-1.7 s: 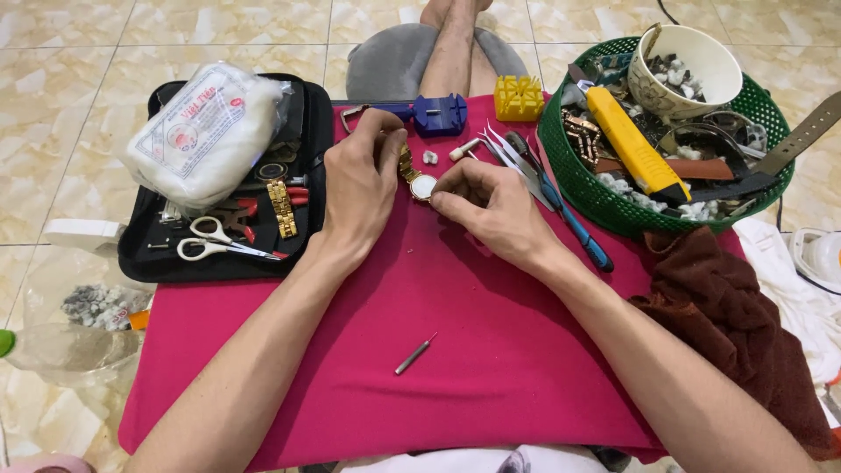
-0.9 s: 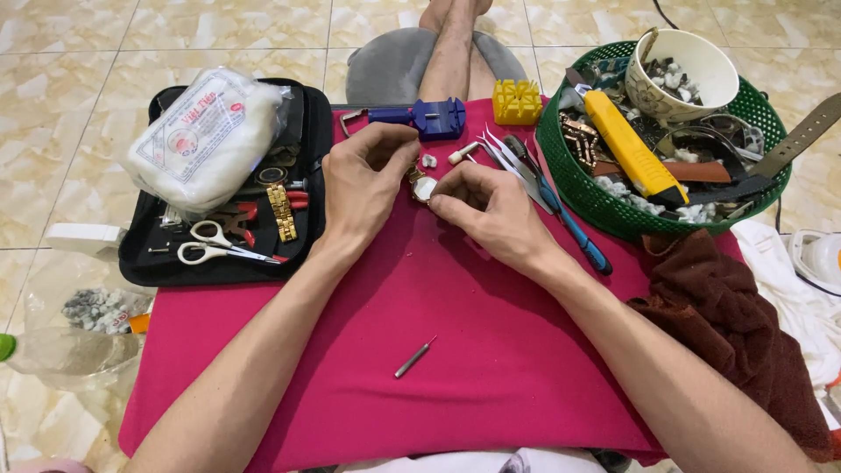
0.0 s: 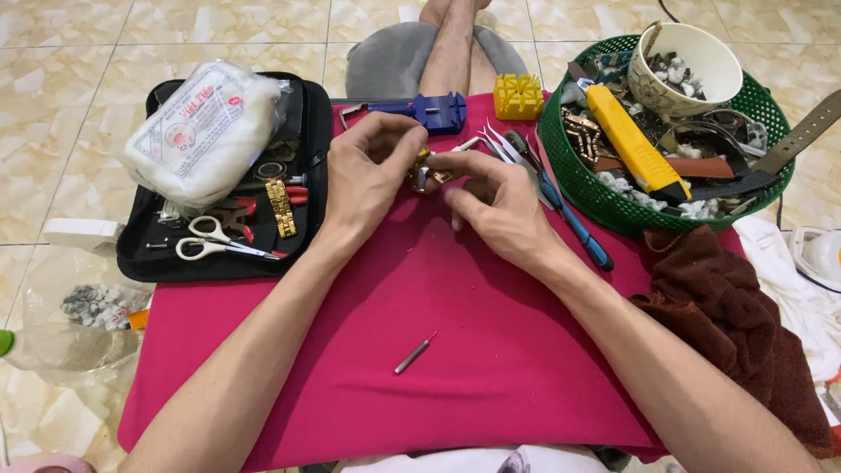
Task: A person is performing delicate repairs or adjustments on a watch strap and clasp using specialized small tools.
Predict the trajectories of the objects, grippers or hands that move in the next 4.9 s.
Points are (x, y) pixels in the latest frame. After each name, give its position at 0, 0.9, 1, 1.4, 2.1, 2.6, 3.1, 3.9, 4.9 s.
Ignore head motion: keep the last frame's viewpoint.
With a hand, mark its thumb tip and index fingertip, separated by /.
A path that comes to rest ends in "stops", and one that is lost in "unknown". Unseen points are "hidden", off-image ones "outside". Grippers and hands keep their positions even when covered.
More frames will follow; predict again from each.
gold metal-band wristwatch: (420, 173) (446, 171) (446, 171) (445, 173) (442, 181) (443, 183) (440, 194) (438, 198) (439, 207)
left hand: (422, 133)/(423, 126) (450, 157)/(452, 130) (450, 157)/(452, 129) (447, 153)/(446, 128) (443, 149)/(457, 148) (442, 150)/(447, 129) (445, 158)/(443, 136) (453, 163)/(446, 139) (462, 159)/(457, 146)
right hand: (447, 195)/(428, 161) (472, 156)/(460, 145) (472, 155)/(461, 145) (464, 160)/(466, 140) (457, 166)/(460, 147) (456, 170)/(460, 150) (454, 169)/(454, 149) (451, 188)/(452, 156) (461, 166)/(456, 152)

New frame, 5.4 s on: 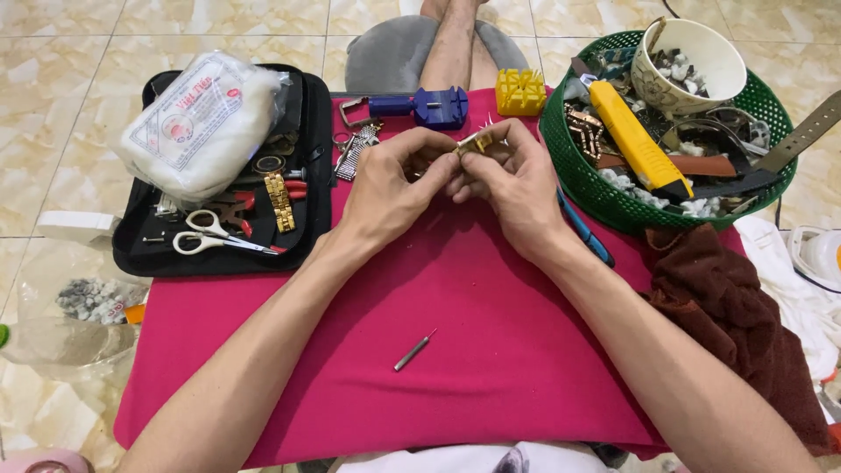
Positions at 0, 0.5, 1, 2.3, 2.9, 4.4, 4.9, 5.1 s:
gold metal-band wristwatch: (467, 145) (433, 166) (432, 179) (439, 168) (439, 165) (420, 155) (404, 149) (369, 153)
small white-tipped watch hammer: hidden (464, 145) (464, 145) (464, 145) (464, 145) (464, 145) (456, 164) (461, 160)
left hand: (454, 156)/(461, 146) (448, 165)/(441, 156) (446, 178)/(436, 171) (447, 172)/(445, 166) (450, 171)/(449, 163) (430, 156)/(423, 165) (418, 147)/(417, 148) (402, 133)/(411, 140)
right hand: (466, 157)/(470, 141) (458, 164)/(450, 155) (458, 170)/(445, 160) (470, 166)/(461, 149) (465, 161)/(469, 145) (493, 147)/(483, 141) (477, 177)/(480, 172) (472, 186)/(458, 176)

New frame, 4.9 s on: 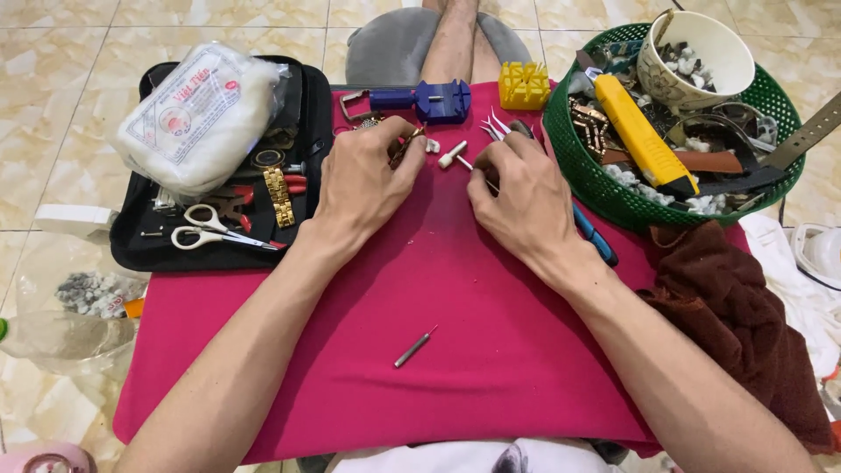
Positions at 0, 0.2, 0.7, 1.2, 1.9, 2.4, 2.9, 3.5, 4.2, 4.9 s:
gold metal-band wristwatch: (406, 142) (371, 145) (408, 153) (409, 158) (432, 168) (436, 168) (441, 169) (433, 176) (431, 177) (425, 172)
small steel pin punch: (414, 348) (414, 348) (414, 348) (409, 240) (464, 146) (459, 150) stops
left hand: (420, 140)/(419, 141) (404, 125)/(413, 133) (423, 152)/(427, 153) (428, 154)/(432, 150) (442, 172)/(449, 170) (448, 177)/(450, 175) (447, 176)/(446, 175) (450, 174)/(448, 178) (450, 174)/(451, 175) (456, 172)/(456, 165)
right hand: (480, 170)/(482, 165) (474, 180)/(461, 170) (434, 321)/(423, 309) (426, 233)/(426, 228) (478, 150)/(467, 133) (467, 148)/(460, 139) (465, 153)/(461, 146) (461, 155)/(457, 149) (462, 154)/(458, 148) (461, 160)/(453, 142)

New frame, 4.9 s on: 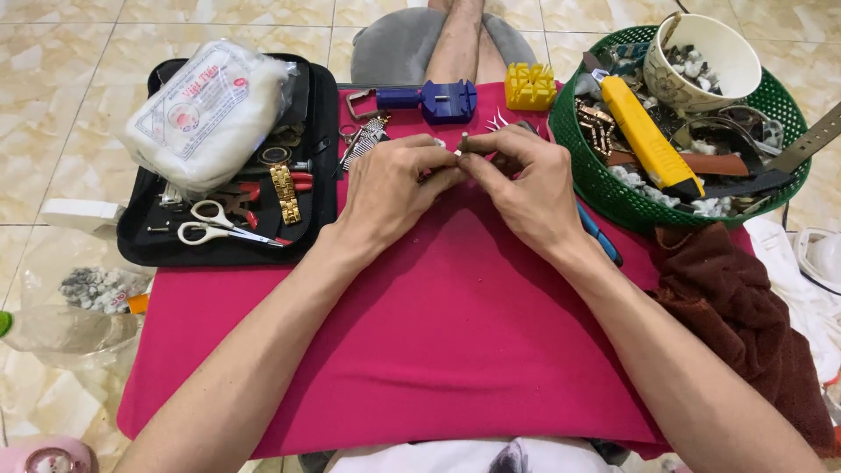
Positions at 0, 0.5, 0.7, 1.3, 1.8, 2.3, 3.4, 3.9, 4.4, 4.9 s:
gold metal-band wristwatch: (431, 172) (425, 163) (423, 166) hidden hidden hidden hidden hidden hidden (424, 156)
small steel pin punch: (463, 145) (457, 139) (456, 142) (454, 139) (456, 138) (455, 141) (450, 145) (451, 137) (452, 136) (448, 130)
small white-tipped watch hammer: (459, 154) (474, 149) (479, 135) (484, 97) (475, 106) (497, 78) (467, 113) (486, 76) (496, 69) (481, 110)
left hand: (462, 172)/(462, 166) (451, 158)/(451, 157) (452, 158)/(450, 158) (448, 157)/(445, 156) (449, 158)/(446, 159) (451, 156)/(445, 158) (449, 159)/(444, 159) (450, 156)/(444, 153) (454, 158)/(444, 155) (455, 149)/(447, 149)
right hand: (467, 161)/(460, 142) (494, 164)/(500, 160) (497, 149)/(495, 148) (530, 134)/(516, 132) (523, 133)/(512, 135) (538, 118)/(525, 118) (514, 142)/(504, 138) (535, 116)/(516, 120) (538, 114)/(524, 118) (464, 177)/(460, 155)

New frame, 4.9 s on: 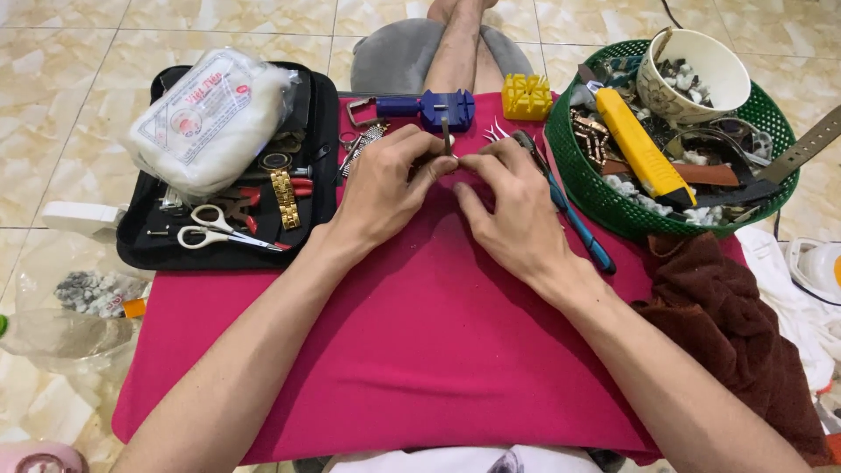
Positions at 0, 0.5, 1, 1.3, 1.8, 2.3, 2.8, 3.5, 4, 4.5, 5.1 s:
gold metal-band wristwatch: (423, 162) (425, 164) (420, 156) (420, 157) (427, 163) (434, 169) (430, 166) (430, 163) (425, 161) (438, 172) (442, 170)
small white-tipped watch hammer: (471, 116) (450, 146) stops
left hand: (453, 155)/(445, 156) (458, 157)/(452, 158) (453, 146)/(447, 150) (454, 149)/(448, 151) (456, 158)/(451, 158) (460, 171)/(450, 166) (459, 165)/(453, 168) (454, 162)/(449, 165) (447, 156)/(446, 159) (450, 176)/(449, 170) (459, 173)/(462, 170)
right hand: (462, 183)/(459, 161) (459, 180)/(455, 175) (469, 172)/(459, 171) (478, 170)/(462, 172) (479, 171)/(460, 187) (478, 171)/(466, 177) (482, 177)/(471, 175) (460, 187)/(454, 164) (460, 195)/(452, 178) (463, 189)/(456, 167) (474, 178)/(456, 165)

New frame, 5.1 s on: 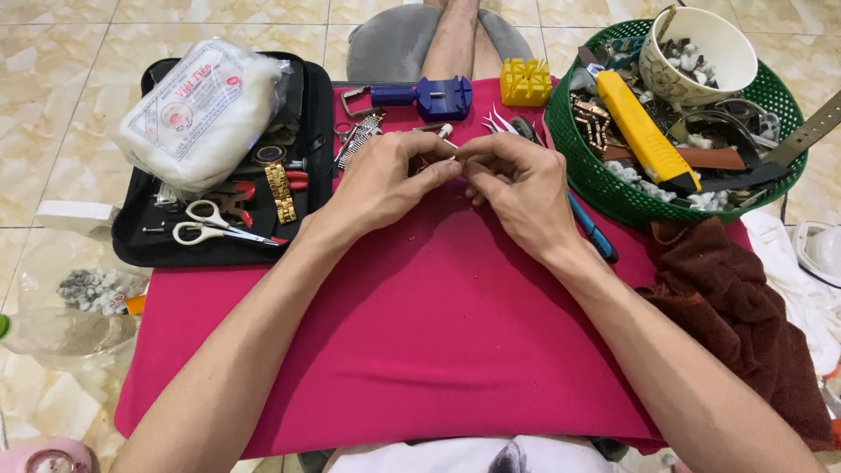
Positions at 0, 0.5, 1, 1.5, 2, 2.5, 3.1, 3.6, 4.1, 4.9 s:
right hand: (471, 168)/(452, 155) (462, 180)/(457, 152) (467, 171)/(462, 157) (468, 170)/(460, 156) (480, 160)/(472, 146) (486, 157)/(480, 145) (474, 159)/(479, 137) (471, 160)/(476, 139) (471, 164)/(473, 144) (475, 170)/(465, 153)

